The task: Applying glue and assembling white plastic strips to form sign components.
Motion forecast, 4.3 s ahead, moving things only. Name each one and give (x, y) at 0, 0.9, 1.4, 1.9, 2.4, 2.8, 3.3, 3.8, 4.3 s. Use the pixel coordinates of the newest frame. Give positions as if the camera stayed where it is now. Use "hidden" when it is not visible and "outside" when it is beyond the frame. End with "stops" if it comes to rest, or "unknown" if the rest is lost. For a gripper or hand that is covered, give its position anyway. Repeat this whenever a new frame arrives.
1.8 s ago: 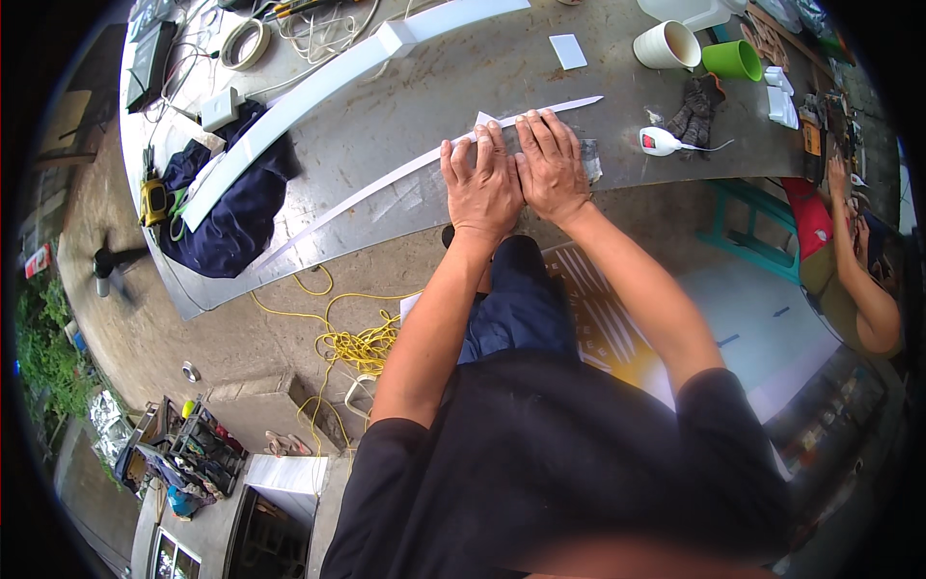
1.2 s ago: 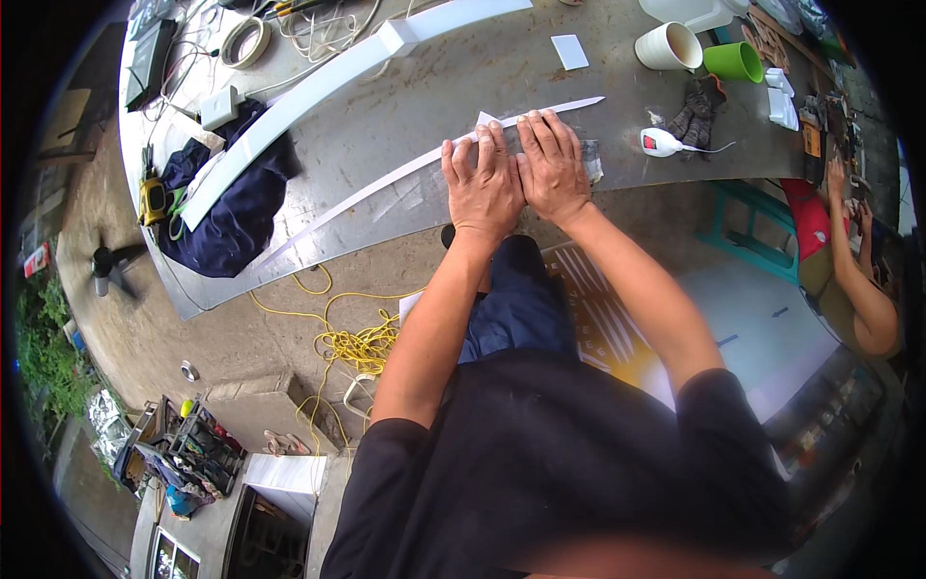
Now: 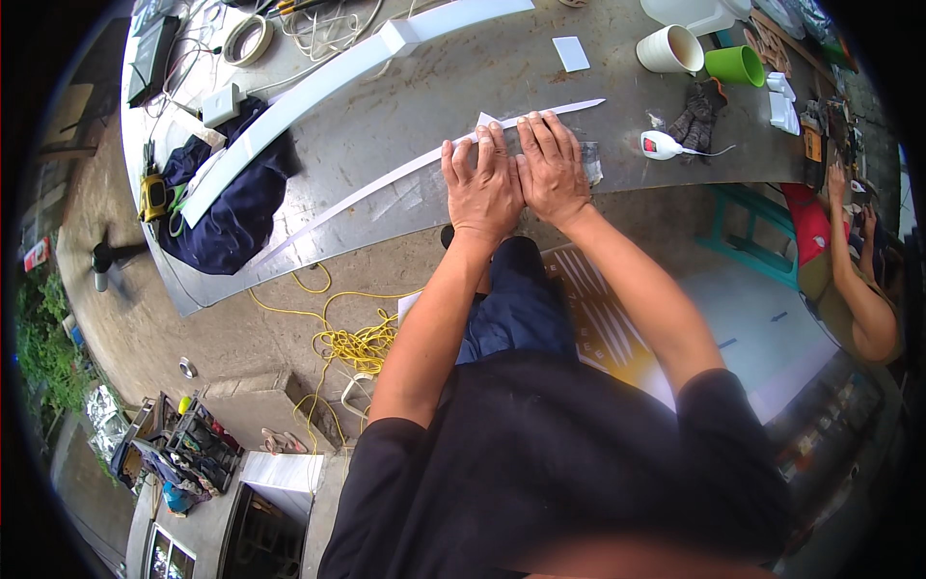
long thin white plastic strip with a V-shaped bend: hidden (435, 155) (435, 155) (434, 155) (434, 155) (435, 156) (436, 155) (410, 176) (402, 169)

